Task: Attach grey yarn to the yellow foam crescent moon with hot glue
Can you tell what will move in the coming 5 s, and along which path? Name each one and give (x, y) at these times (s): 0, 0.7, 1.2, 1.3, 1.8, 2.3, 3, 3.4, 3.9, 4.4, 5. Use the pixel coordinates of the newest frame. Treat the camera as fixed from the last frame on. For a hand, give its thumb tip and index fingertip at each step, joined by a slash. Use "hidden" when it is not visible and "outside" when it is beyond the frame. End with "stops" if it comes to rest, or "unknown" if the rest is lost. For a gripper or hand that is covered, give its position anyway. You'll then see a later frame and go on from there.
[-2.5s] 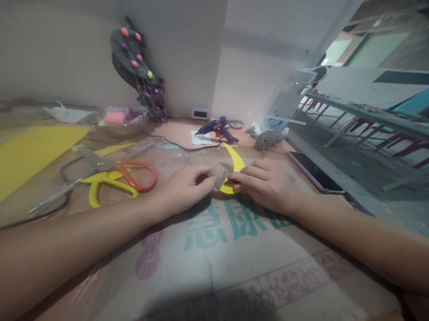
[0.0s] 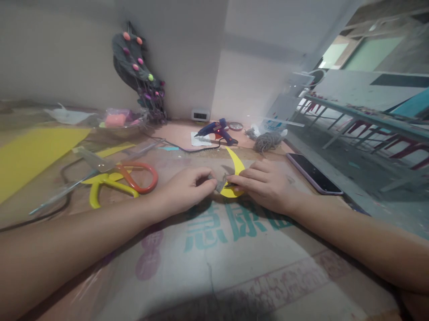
yellow foam crescent moon: (239, 169) (240, 168) (240, 169) (239, 169) (239, 169) (241, 163) (246, 181) (258, 172) (258, 194) (258, 195) (257, 183)
pink thread snips: (235, 185) (235, 183) (235, 185) (235, 184) (235, 186) (227, 228) (231, 227) stops
right hand: (236, 187)/(227, 180) (237, 184)/(230, 177) (236, 186)/(228, 179) (236, 185)/(228, 179) (236, 187)/(227, 181) (232, 237)/(220, 208) (250, 159)/(244, 148) (249, 162)/(236, 153) (231, 187)/(225, 183) (228, 184)/(230, 185) (232, 177)/(228, 175)

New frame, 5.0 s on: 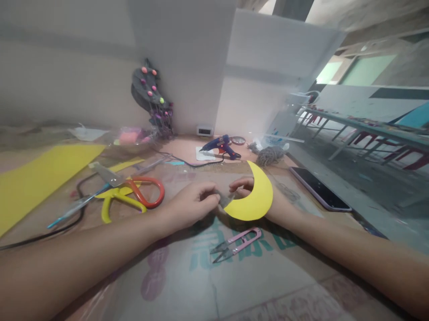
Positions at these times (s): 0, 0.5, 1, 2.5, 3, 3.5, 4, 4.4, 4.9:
yellow foam crescent moon: (260, 199) (247, 164) (243, 168) (235, 167) (236, 167) (236, 167) (236, 165) (238, 166) (244, 169)
grey yarn strand: (226, 200) (221, 185) (222, 188) (237, 190) (241, 193) (239, 192) (240, 191) (220, 187) (223, 191)
left hand: (217, 197)/(216, 205) (215, 183)/(216, 192) (221, 187)/(220, 193) (220, 185)/(216, 192) (221, 187)/(219, 191) (221, 188)/(219, 191) (220, 185)/(219, 189) (221, 184)/(220, 192) (223, 192)/(223, 194)
right hand: (235, 193)/(232, 189) (241, 182)/(242, 192) (236, 185)/(237, 193) unknown

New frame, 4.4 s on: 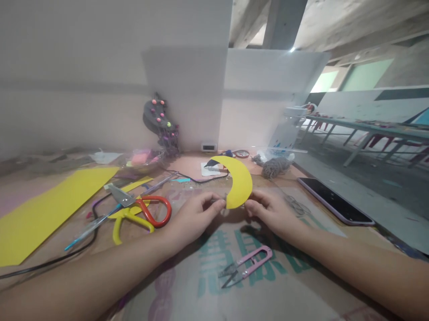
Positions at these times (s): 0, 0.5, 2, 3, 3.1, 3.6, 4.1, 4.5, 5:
yellow foam crescent moon: (242, 181) (248, 184) (248, 185) (251, 181) (250, 182) (251, 180) (251, 183) (252, 183) (258, 186)
left hand: (226, 201)/(227, 208) (229, 208)/(230, 210) (227, 207)/(228, 212) (228, 209)/(231, 206) (228, 209)/(231, 207) (227, 206)/(229, 208) (230, 210)/(232, 209) (226, 205)/(228, 208) (226, 203)/(225, 208)

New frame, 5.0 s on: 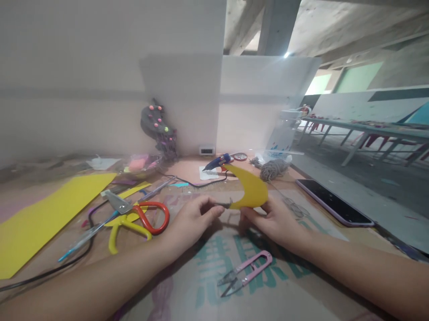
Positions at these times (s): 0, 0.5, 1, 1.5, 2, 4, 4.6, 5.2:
yellow foam crescent moon: (255, 189) (225, 257) (225, 244) (225, 245) (225, 245) (226, 244) (226, 237) (226, 241)
blue hot glue gun: (219, 162) (219, 162) (219, 162) (219, 162) (219, 162) (227, 158) (262, 167) (259, 207)
grey yarn strand: (227, 206) (228, 215) (226, 209) (228, 220) (229, 222) (230, 221) (228, 215) (230, 220)
left hand: (224, 207)/(223, 212) (223, 200)/(218, 218) (218, 196)/(216, 211) (218, 196)/(216, 209) (219, 197)/(216, 209) (217, 197)/(215, 211) stops
right hand: (242, 207)/(241, 206) (243, 224)/(238, 228) (238, 210)/(232, 208) (250, 206)/(253, 211) (243, 201)/(247, 198) (225, 168)/(228, 171) (253, 180)/(252, 184) (255, 216)/(254, 221)

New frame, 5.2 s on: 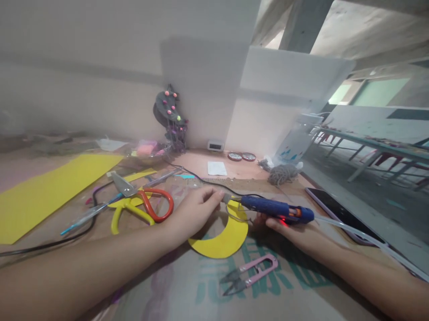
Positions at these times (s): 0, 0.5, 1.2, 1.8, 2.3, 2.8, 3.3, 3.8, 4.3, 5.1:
yellow foam crescent moon: (231, 240) (229, 241) (227, 241) (227, 240) (228, 241) (227, 242) (227, 243) (227, 245) (230, 245) (231, 250)
blue hot glue gun: (276, 210) (274, 212) (272, 213) (271, 213) (272, 212) (273, 210) (274, 207) (273, 206) (280, 195) (232, 158)
grey yarn strand: (237, 218) (234, 218) (233, 219) (232, 219) (233, 219) (233, 220) (234, 220) (233, 220) (236, 222) (237, 228)
left hand: (224, 190)/(220, 205) (224, 193)/(218, 206) (225, 193)/(220, 208) (225, 193)/(219, 208) (226, 194)/(220, 207) (226, 194)/(221, 207) (226, 194)/(220, 208) (226, 194)/(222, 206) (227, 195)/(223, 209) (229, 198)/(226, 212)
right hand: (263, 219)/(260, 223) (261, 220)/(264, 223) (259, 221)/(261, 222) (259, 219)/(258, 217) (259, 219)/(260, 216) (260, 216)/(260, 217) (260, 213)/(257, 211) (259, 212)/(258, 211) (270, 201)/(268, 211) (230, 164)/(234, 162)

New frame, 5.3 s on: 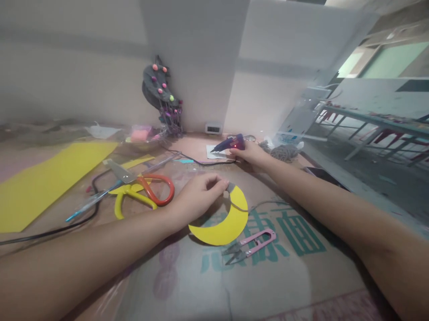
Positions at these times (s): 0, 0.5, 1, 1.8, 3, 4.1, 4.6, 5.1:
yellow foam crescent moon: (232, 227) (232, 228) (233, 231) (232, 223) (234, 233) (234, 241) (238, 235) (238, 223)
grey yarn strand: (238, 208) (239, 209) (239, 211) (239, 205) (241, 191) (242, 194) (242, 187) (241, 182)
left hand: (229, 181)/(226, 194) (230, 182)/(226, 195) (232, 183)/(227, 197) (228, 179)/(224, 191) (235, 189)/(226, 202) (236, 194)/(229, 206) (236, 188)/(229, 202) (231, 182)/(227, 191)
right hand: (229, 151)/(233, 149) (239, 162)/(239, 149) (240, 159)/(238, 147) (250, 212)/(247, 201) (248, 185)/(246, 186) (246, 185)/(245, 187) (249, 181)/(241, 176) (243, 195)/(250, 206)

